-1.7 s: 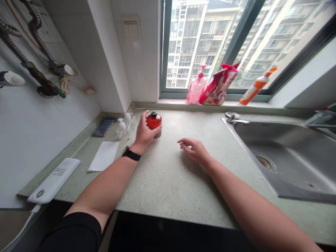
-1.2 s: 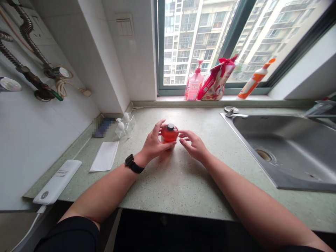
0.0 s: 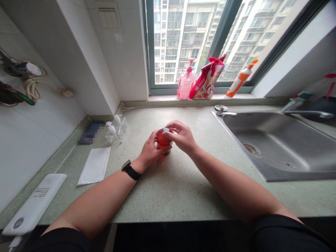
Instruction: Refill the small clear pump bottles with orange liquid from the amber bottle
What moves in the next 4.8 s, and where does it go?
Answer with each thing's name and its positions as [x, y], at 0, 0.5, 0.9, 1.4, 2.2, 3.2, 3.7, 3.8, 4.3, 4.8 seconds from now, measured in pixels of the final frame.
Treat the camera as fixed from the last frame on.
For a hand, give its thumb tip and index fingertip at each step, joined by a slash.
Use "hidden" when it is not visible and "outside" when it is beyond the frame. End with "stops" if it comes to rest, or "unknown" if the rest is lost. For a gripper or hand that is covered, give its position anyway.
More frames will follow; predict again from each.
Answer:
black screw cap: [166, 130] [165, 130] [165, 131] [166, 130] [166, 130] [166, 130] [180, 115] [190, 107] [201, 131] [202, 134]
right hand: [162, 132]/[164, 130] [167, 131]/[166, 118] [164, 134]/[162, 121] [173, 125]/[173, 112] [172, 128]/[168, 116] [167, 133]/[160, 126] [179, 118]/[175, 111] [189, 111]/[186, 103] [200, 133]/[197, 129] [201, 137]/[197, 133]

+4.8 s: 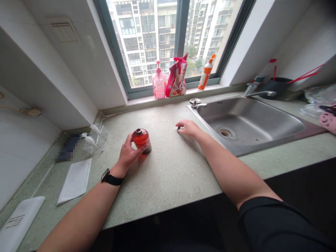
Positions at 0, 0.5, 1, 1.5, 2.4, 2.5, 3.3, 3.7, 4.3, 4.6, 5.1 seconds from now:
amber bottle: [141, 141] [156, 128] [166, 126] stops
small clear square bottle: [90, 147] [90, 147] [90, 147] [90, 147] hidden hidden [147, 143] [144, 146] [141, 145] stops
white pump head with tube: [88, 139] [88, 139] [88, 139] [88, 139] hidden hidden [153, 138] [152, 139] [148, 137] [145, 136] [145, 136]
left hand: [147, 145]/[138, 132] [162, 130]/[154, 121] [172, 128]/[163, 120] [144, 128]/[136, 115] [102, 144]/[84, 140] [100, 144]/[83, 139] [150, 152]/[141, 137] [150, 154]/[140, 139] [148, 154]/[136, 138] stops
right hand: [179, 131]/[176, 128] [180, 133]/[176, 129] [177, 130]/[177, 125] [185, 116]/[179, 115] [157, 147]/[152, 150] [157, 146]/[152, 149] [142, 144]/[149, 139] [142, 145]/[148, 140] [145, 142]/[145, 136] [148, 140]/[148, 136] [147, 141]/[148, 134]

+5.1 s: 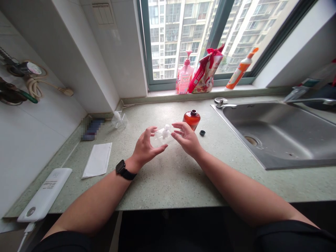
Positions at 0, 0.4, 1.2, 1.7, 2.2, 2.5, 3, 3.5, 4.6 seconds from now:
white pump head with tube: [167, 130] [171, 134] [175, 134] [178, 130] [180, 131] [190, 126] [220, 126] [217, 132] [218, 134]
right hand: [170, 134]/[171, 128] [166, 142]/[165, 134] [166, 140]/[168, 133] [173, 136]/[174, 129] [182, 135]/[180, 132] [195, 129]/[191, 124] [218, 129]/[219, 126] [218, 134]/[217, 132] [187, 131]/[192, 119]

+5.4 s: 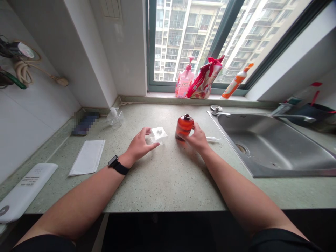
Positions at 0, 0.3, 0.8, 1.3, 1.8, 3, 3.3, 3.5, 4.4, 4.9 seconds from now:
left hand: [158, 144]/[151, 132] [160, 144]/[153, 130] [162, 145]/[156, 129] [164, 147]/[158, 130] [164, 147]/[159, 130] [166, 148]/[160, 130] stops
right hand: [179, 134]/[186, 125] [178, 135]/[185, 123] [178, 136]/[182, 122] [180, 136]/[180, 123] [183, 136]/[180, 123] [185, 133]/[182, 121] stops

